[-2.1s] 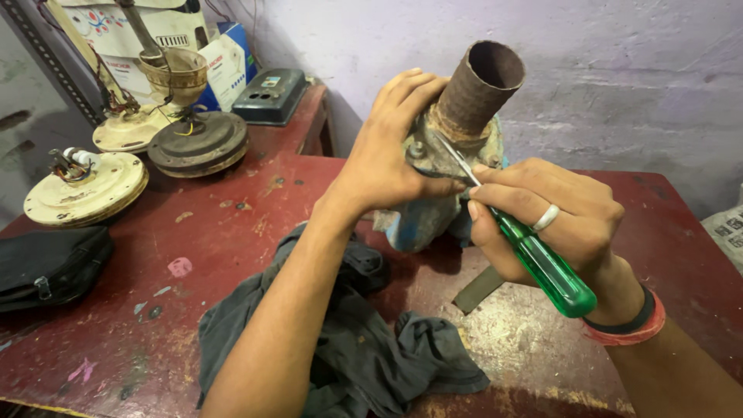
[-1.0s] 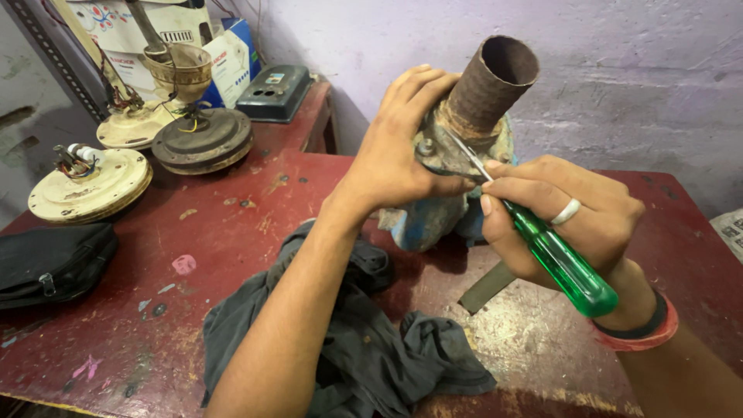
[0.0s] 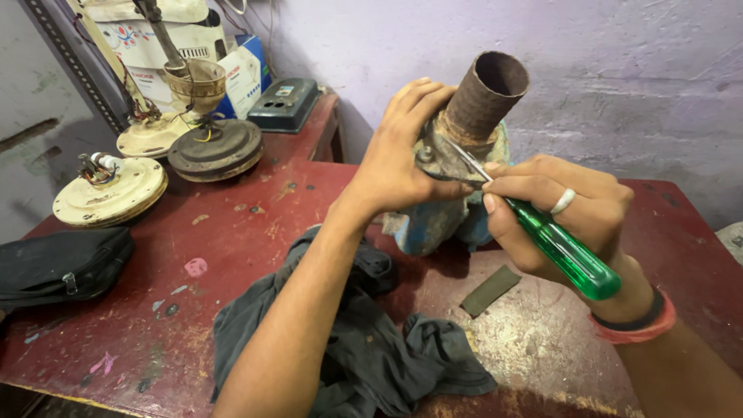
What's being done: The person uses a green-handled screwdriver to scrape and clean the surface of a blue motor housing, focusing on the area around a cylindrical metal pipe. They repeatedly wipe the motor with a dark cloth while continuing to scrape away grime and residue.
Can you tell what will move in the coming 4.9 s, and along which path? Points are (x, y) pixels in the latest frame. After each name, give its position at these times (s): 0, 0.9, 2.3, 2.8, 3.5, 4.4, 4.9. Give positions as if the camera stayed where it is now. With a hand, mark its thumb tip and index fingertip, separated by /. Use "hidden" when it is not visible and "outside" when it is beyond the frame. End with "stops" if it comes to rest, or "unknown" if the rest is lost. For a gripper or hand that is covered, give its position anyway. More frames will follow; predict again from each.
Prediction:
green-handled screwdriver: (541, 226) (535, 228) (540, 227) (548, 231) (522, 222) (527, 217) (541, 215)
right hand: (492, 188)/(497, 182) (491, 191)/(497, 184) (492, 189)/(496, 187) (495, 190)/(493, 185) (476, 190)/(478, 183) (479, 185)/(482, 175) (491, 178)/(493, 172)

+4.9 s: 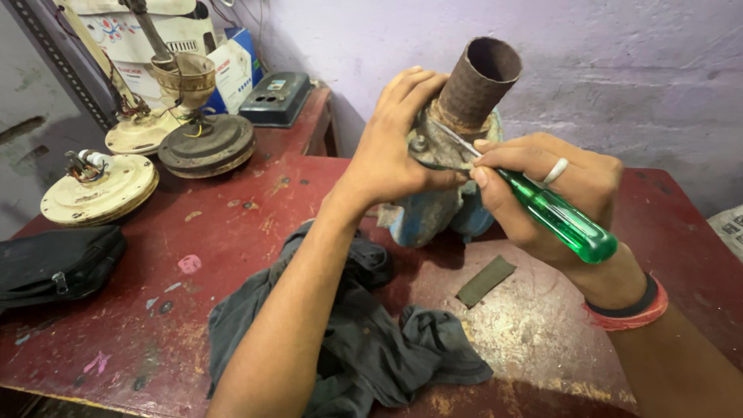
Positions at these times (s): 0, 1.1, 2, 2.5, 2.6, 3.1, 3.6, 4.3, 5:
green-handled screwdriver: (535, 200) (531, 201) outside outside outside outside (682, 199) (692, 208) (690, 202)
dark cloth: (356, 333) (356, 333) (363, 348) (331, 312) (326, 282) (403, 271) (392, 281) (399, 275) (324, 217)
blue motor housing with metal pipe: (446, 174) (448, 174) (469, 167) stops
left hand: (459, 177)/(443, 75) (458, 177)/(443, 76) (390, 279)/(388, 236) (288, 127)/(281, 136) (250, 39)/(248, 60) (467, 108)/(448, 80) (433, 151)/(443, 139) (443, 149)/(455, 133) outside
right hand: (485, 164)/(487, 158) (478, 166)/(479, 156) outside outside outside outside (673, 193)/(689, 177) (692, 203)/(702, 186) (711, 168)/(695, 171)

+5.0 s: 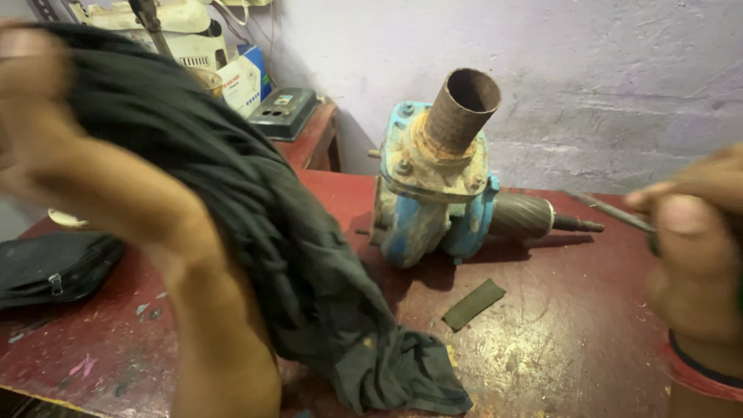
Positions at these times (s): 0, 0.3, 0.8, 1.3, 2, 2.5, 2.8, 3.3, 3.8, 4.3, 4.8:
green-handled screwdriver: (650, 235) (489, 228) (494, 201) (547, 189) (665, 164) (621, 172) (623, 175) (647, 171) (639, 181) (632, 179) (684, 174)
dark cloth: (279, 238) (363, 287) (369, 273) (375, 311) (324, 272) (371, 300) (378, 328) (339, 275) (360, 306) (377, 344) (386, 322)
left hand: (208, 29)/(202, 30) (409, 156)/(408, 150) (402, 110)/(399, 106) (437, 175)/(420, 138) (317, 160)/(326, 126) (409, 171)/(420, 143) (429, 188)/(432, 183) (327, 127)/(343, 92) (389, 211)/(426, 187) (457, 220)/(460, 210) (436, 192)/(437, 183)
right hand: (668, 202)/(654, 204) (494, 230)/(474, 220) (465, 193)/(477, 202) (506, 175)/(518, 192) (596, 132)/(591, 150) (554, 146)/(560, 159) (557, 151)/(562, 159) (570, 142)/(570, 154) (563, 143)/(569, 158) (559, 151)/(564, 162) (596, 135)/(596, 152)

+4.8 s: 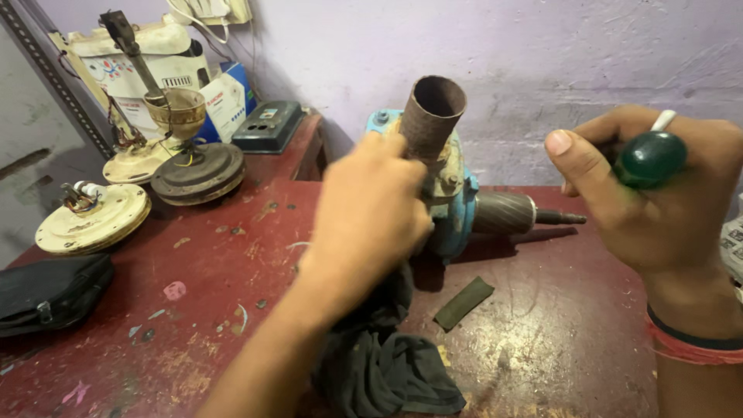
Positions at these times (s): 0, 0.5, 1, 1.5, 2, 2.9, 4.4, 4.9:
green-handled screwdriver: (644, 164) (643, 172) (640, 179) (498, 212) (619, 188) (492, 231) (534, 225) (529, 225)
dark cloth: (374, 325) (352, 306) (370, 344) (360, 263) (307, 325) (356, 344) stops
left hand: (414, 194)/(415, 185) (372, 187)/(388, 162) (489, 311)/(496, 297) (337, 67)/(318, 90) (263, 174)/(292, 160) (448, 197)/(408, 82) (452, 192)/(410, 87) (451, 191)/(409, 85)
right hand: (561, 131)/(563, 147) (560, 138)/(562, 153) (561, 144)/(563, 160) (456, 222)/(455, 196) (628, 130)/(552, 168) (459, 196)/(466, 179) (497, 181)/(496, 177) (494, 184)/(498, 180)

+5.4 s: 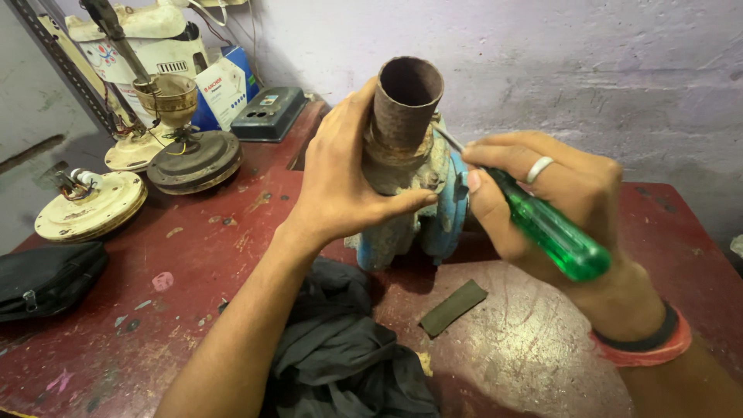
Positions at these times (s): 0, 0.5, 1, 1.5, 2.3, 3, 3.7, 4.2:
green-handled screwdriver: (525, 209) (536, 208) (537, 205) (553, 219) (540, 224) (473, 264) (514, 253) (541, 233)
blue motor housing with metal pipe: (404, 190) (398, 191) (401, 195) (397, 197) (383, 196) (371, 202) (379, 200) (386, 200)
left hand: (432, 195)/(380, 74) (431, 196)/(381, 75) (430, 203)/(385, 73) (413, 208)/(382, 77) (391, 224)/(384, 90) (385, 227)/(381, 94) (388, 220)/(387, 99) (392, 219)/(389, 97)
right hand: (482, 173)/(478, 157) (478, 178)/(475, 167) (478, 166)/(474, 161) (491, 177)/(484, 178) (486, 195)/(471, 186) (426, 218)/(421, 205) (458, 210)/(450, 202) (476, 193)/(462, 189)

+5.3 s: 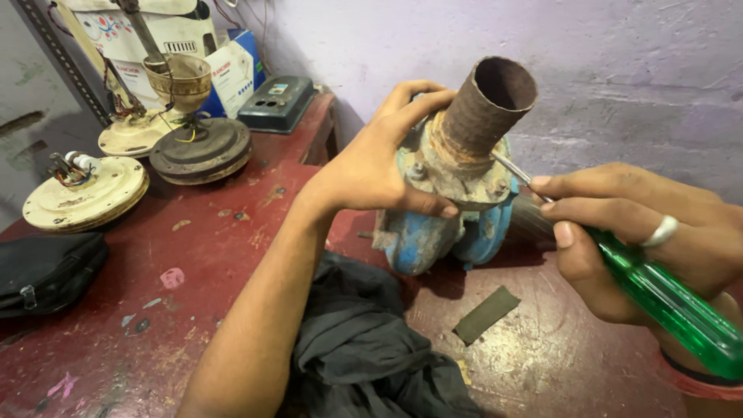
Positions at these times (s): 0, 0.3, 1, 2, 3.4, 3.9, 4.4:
green-handled screwdriver: (622, 265) (611, 226) (578, 293) (491, 287) (551, 269) (574, 246) (636, 236)
blue motor housing with metal pipe: (450, 197) (448, 197) (434, 201) (428, 200) (431, 199) (436, 199) (445, 198)
left hand: (450, 216)/(456, 95) (447, 216)/(454, 94) (430, 218)/(445, 86) (426, 216)/(450, 100) (429, 214)/(452, 100) stops
right hand: (565, 210)/(559, 209) (554, 193)/(541, 177) (505, 232)/(501, 218) (450, 243)/(452, 225) (490, 212)/(487, 209) (516, 204)/(511, 197) (558, 202)/(552, 203)

